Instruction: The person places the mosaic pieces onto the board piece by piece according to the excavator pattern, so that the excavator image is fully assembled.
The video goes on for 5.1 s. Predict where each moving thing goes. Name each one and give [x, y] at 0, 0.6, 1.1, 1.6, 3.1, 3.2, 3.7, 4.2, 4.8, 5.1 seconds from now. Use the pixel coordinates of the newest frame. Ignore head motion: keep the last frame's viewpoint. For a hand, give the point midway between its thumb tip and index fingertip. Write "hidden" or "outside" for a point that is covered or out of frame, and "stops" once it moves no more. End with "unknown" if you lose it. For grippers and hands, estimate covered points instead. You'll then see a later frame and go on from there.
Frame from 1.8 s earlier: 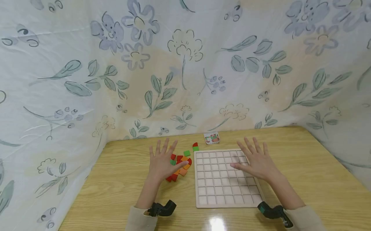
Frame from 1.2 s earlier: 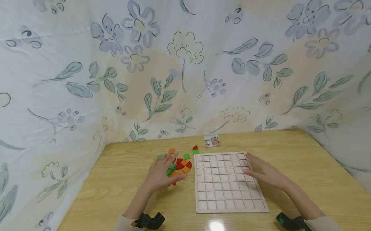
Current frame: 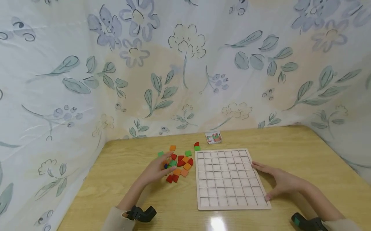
orange square tile: [173, 148] [173, 148] [173, 148] [173, 146] [210, 153] [214, 153] [224, 157] [230, 159] stops
left hand: [175, 160] [168, 151] [173, 148] [174, 148] [213, 155] [216, 156] [227, 158] [233, 160] [233, 160] [226, 156]

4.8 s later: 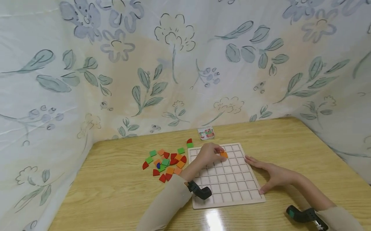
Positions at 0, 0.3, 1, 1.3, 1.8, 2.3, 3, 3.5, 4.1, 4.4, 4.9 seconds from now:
red quarter-circle tile: [166, 155] [166, 155] [166, 155] [166, 155] [166, 155] [166, 154] [167, 151] [179, 151] [200, 153] [211, 155] [215, 156]
left hand: [227, 156] [219, 152] [177, 148] [171, 150] [169, 155] [167, 155] [170, 151] [182, 152] [203, 154] [214, 155] [219, 157]

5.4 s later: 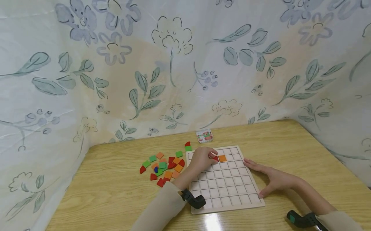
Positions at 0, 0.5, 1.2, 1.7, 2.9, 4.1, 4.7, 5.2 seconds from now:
red quarter-circle tile: [153, 176] [153, 176] [153, 176] [153, 176] [153, 176] [153, 175] [172, 166] [196, 162]
left hand: [220, 159] [220, 159] [214, 157] [190, 153] [155, 178] [155, 176] [172, 168] [198, 163]

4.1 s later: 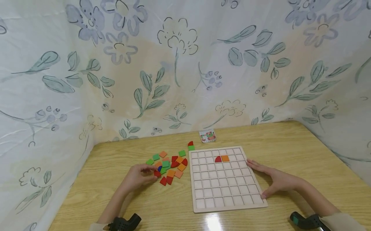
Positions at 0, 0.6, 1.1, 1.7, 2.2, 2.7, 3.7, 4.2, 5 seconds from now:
red quarter-circle tile: [157, 173] [175, 165] [199, 161] [228, 158] [233, 157] stops
left hand: [159, 175] [176, 167] [201, 162] [231, 159] [235, 159] [235, 159] [205, 157] [165, 162] [148, 166]

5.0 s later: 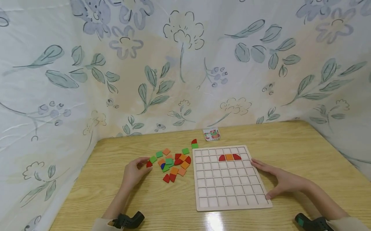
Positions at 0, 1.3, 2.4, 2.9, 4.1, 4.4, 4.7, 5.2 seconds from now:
red quarter-circle tile: [149, 164] [154, 163] [197, 165] stops
left hand: [151, 163] [157, 164] [201, 166] [202, 166] [202, 166] [202, 165] [197, 163] [171, 159]

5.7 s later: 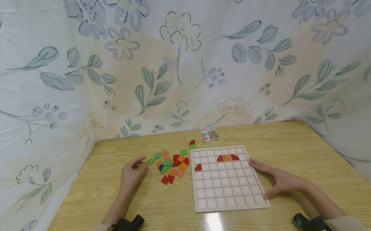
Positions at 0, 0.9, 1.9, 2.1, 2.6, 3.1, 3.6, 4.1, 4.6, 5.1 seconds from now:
green square tile: [151, 161] [151, 160] [159, 161] [168, 162] [194, 173] [198, 174] stops
left hand: [148, 162] [152, 162] [160, 162] [170, 163] [195, 174] [201, 176] [201, 176] [176, 161] [166, 152] [166, 151]

